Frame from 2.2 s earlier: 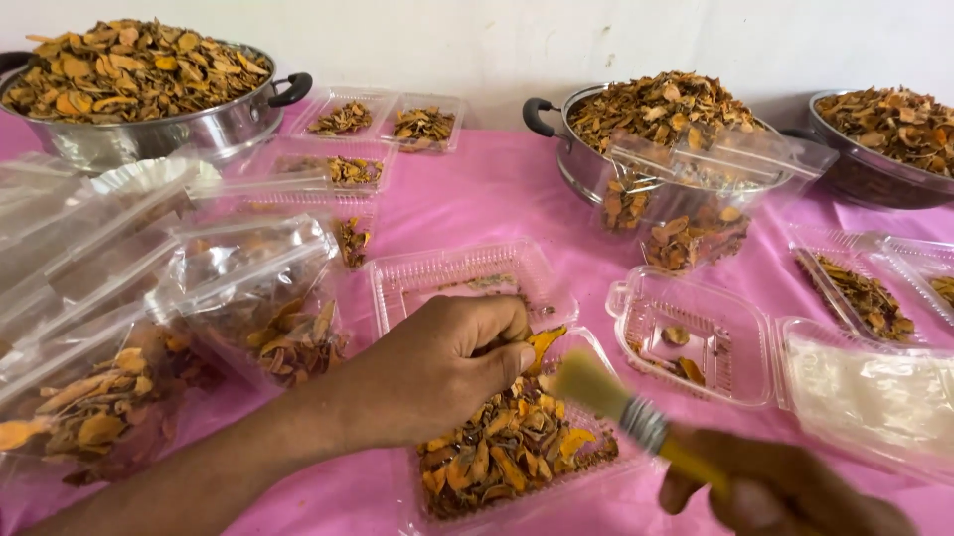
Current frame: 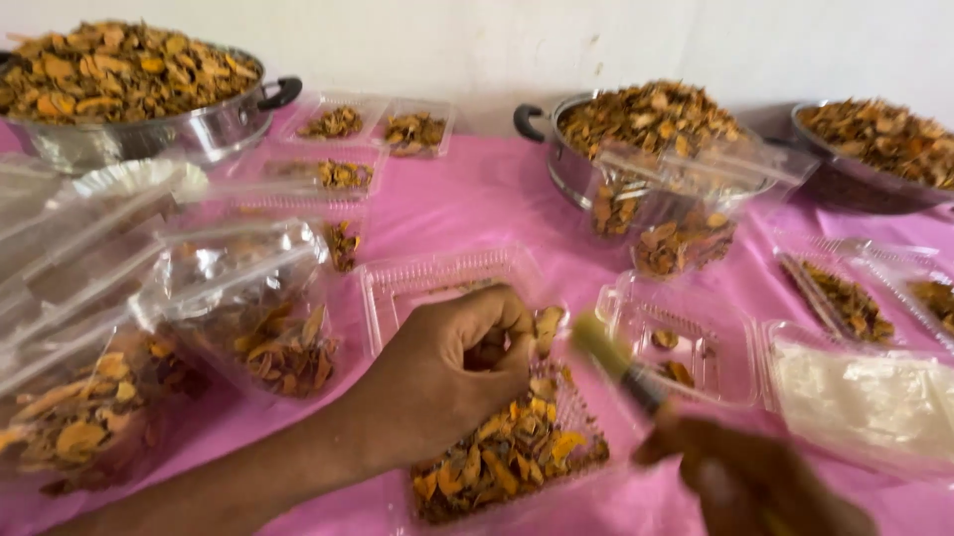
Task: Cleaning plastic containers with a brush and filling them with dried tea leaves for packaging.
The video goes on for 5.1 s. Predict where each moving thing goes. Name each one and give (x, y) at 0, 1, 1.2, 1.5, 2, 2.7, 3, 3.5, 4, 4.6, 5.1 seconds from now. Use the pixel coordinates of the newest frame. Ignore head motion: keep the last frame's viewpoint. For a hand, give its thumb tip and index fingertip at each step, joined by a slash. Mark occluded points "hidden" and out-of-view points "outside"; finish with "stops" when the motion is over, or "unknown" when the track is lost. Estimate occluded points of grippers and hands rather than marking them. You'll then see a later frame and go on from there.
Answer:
yellow-handled paintbrush: (641, 387) (743, 361) (617, 387) (611, 397) (619, 386) (619, 438) (609, 438) (633, 428) (628, 392) (633, 387) (614, 398)
long dried yellow slice: (547, 326) (668, 362) stops
small dried orange slice: hidden hidden (555, 402) (563, 410) (571, 393) (545, 334) (547, 343) (582, 377) (582, 376) (581, 372) (578, 392)
left hand: (540, 358)/(525, 375) (515, 453)/(496, 455) (541, 422)/(530, 420) (546, 426)/(536, 431) (553, 412)/(539, 424) (541, 394)/(519, 384) (539, 397)/(517, 383) (541, 434)/(558, 423) (573, 400)/(567, 413) (566, 394)/(571, 402) (570, 410)/(574, 416)
right hand: (705, 435)/(651, 418) (739, 409)/(701, 388) (593, 447)/(588, 415) (572, 419)/(580, 411) (578, 409)/(581, 406) (692, 526)/(647, 442) (634, 518)/(614, 490) (587, 411)/(593, 400) (600, 425)/(620, 422) (594, 441)/(611, 414) (586, 444)/(590, 430)

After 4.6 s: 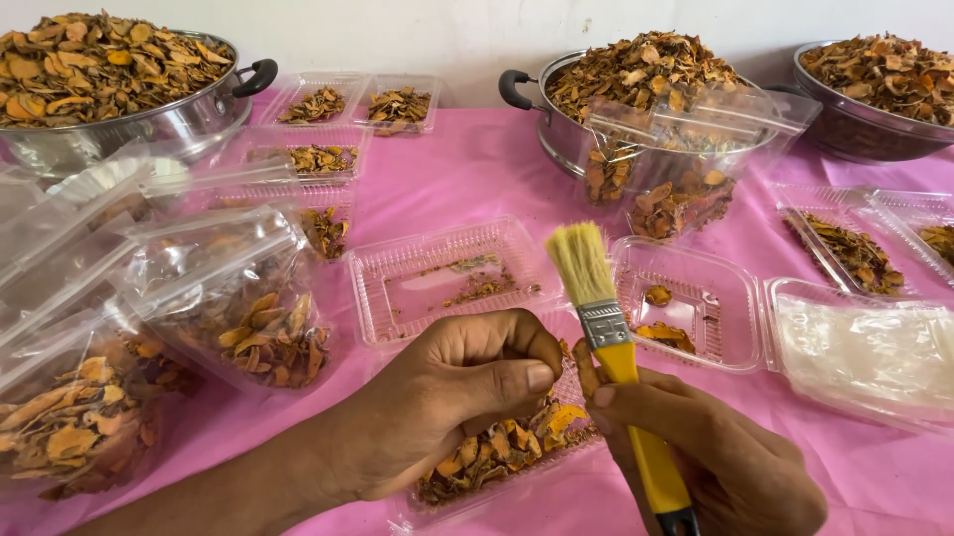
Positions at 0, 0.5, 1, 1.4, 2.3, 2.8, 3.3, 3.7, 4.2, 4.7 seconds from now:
yellow-handled paintbrush: (619, 365) (599, 377) (646, 414) (629, 441) (756, 354) (783, 321) (702, 406) (667, 406) (621, 389) (642, 395)
small dried orange slice: (565, 353) (563, 373) (541, 353) (535, 334) hidden hidden hidden hidden hidden hidden
dried orange chip: hidden hidden hidden hidden hidden hidden (497, 363) (541, 324) stops
left hand: (549, 376)/(557, 384) (555, 393)/(561, 397) (527, 380)/(537, 374) (527, 368)/(524, 372) (540, 405)/(542, 398) (489, 404)/(467, 426) (516, 372)/(495, 393) (535, 333)/(519, 358) (527, 329)/(515, 354) (527, 337)/(513, 358)
right hand: (580, 422)/(597, 394) (572, 426)/(576, 412) (668, 490)/(633, 429) (754, 431)/(702, 479) (730, 427)/(732, 383) (767, 349)/(748, 336) (758, 485)/(699, 410) (736, 453)/(669, 452) (683, 485)/(635, 466) (744, 432)/(691, 398)

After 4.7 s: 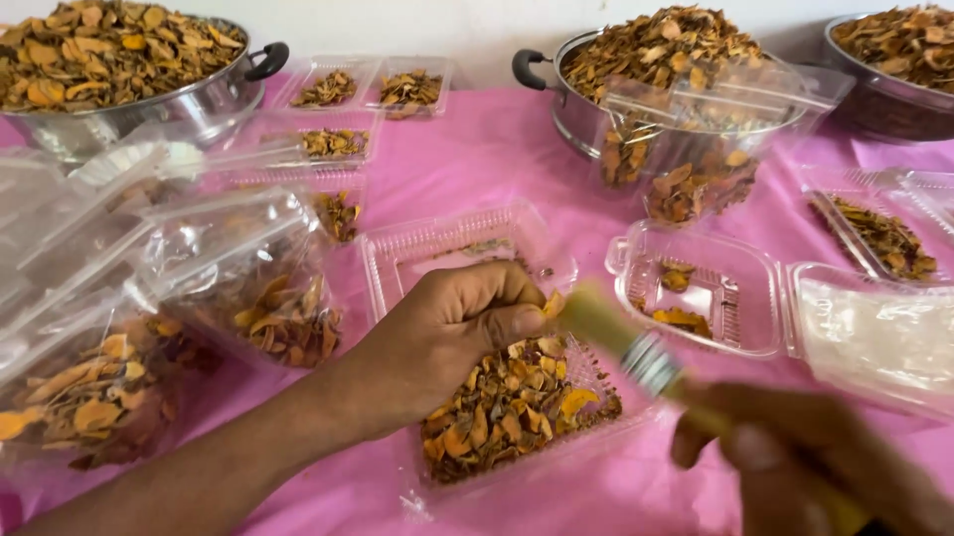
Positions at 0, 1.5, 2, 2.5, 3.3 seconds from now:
yellow-handled paintbrush: (663, 375) (735, 329) (714, 359) (698, 383) (795, 237)
dried orange chip: (553, 305) (553, 331) (550, 330) (538, 323) hidden
left hand: (544, 316)/(530, 338) (546, 348)/(527, 356) (550, 354)/(532, 358) (543, 351)/(518, 355) (531, 438)/(511, 433)
right hand: (772, 413)/(715, 379) (745, 441)/(699, 414) unknown

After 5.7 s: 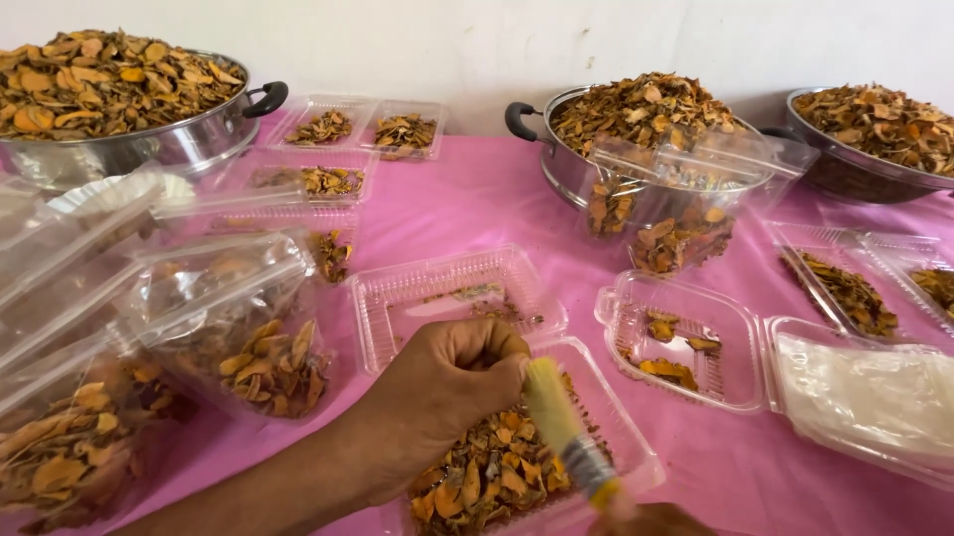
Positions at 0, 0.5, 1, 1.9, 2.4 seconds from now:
small dried tan slice: (528, 368) (537, 383) (555, 418) (568, 407) (553, 388)
left hand: (528, 378)/(516, 385) (539, 378)/(517, 392) (548, 416)/(529, 425) (556, 410)/(557, 429) (547, 388)/(526, 411)

